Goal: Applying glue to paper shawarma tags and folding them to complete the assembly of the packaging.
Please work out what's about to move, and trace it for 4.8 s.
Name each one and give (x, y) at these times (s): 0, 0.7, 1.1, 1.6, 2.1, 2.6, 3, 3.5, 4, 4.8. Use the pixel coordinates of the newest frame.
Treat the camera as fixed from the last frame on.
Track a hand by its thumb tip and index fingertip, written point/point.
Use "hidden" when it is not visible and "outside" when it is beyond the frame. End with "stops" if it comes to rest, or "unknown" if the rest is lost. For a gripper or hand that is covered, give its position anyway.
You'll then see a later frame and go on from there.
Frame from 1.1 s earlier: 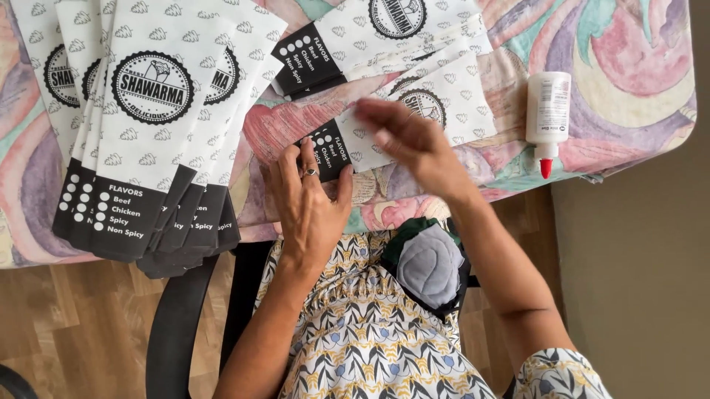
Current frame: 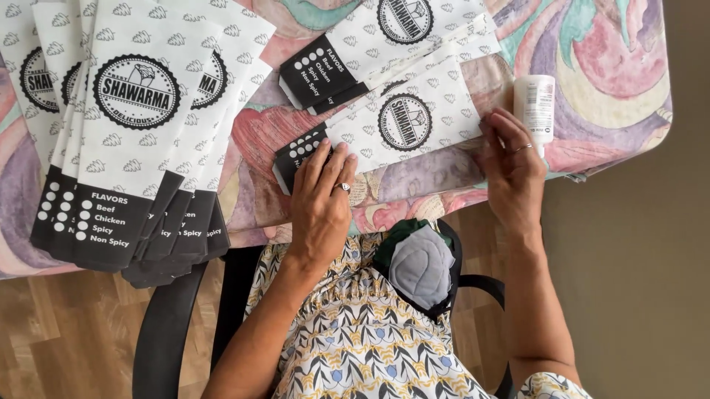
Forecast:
black and white shawarma paper pouch: (383, 127) (213, 103) (130, 108) stops
black and white shawarma paper pouch: hidden (375, 130) (375, 130) (380, 132) (374, 136) (370, 138) (362, 145) (369, 144) stops
white glue bottle with red tip: (535, 115) (535, 115) (536, 117) (584, 134) (525, 137) (494, 144) (413, 165) (334, 182) (530, 117) (519, 120)
left hand: (343, 181)/(354, 165) (116, 158)/(71, 137) (136, 144)/(127, 138) (338, 170)/(328, 172) (328, 153)/(324, 157) (326, 149)/(321, 157) (321, 143)/(317, 152) (319, 136)/(319, 149) (336, 185)/(329, 178) (335, 185)/(329, 185)
right hand: (486, 143)/(491, 115) (435, 137)/(429, 118) (518, 111)/(544, 99) (572, 142)/(581, 151) (518, 146)/(555, 127) (493, 152)/(523, 132) (417, 174)/(441, 151) (347, 192)/(361, 168) (549, 97)/(563, 93) (436, 154)/(431, 151)

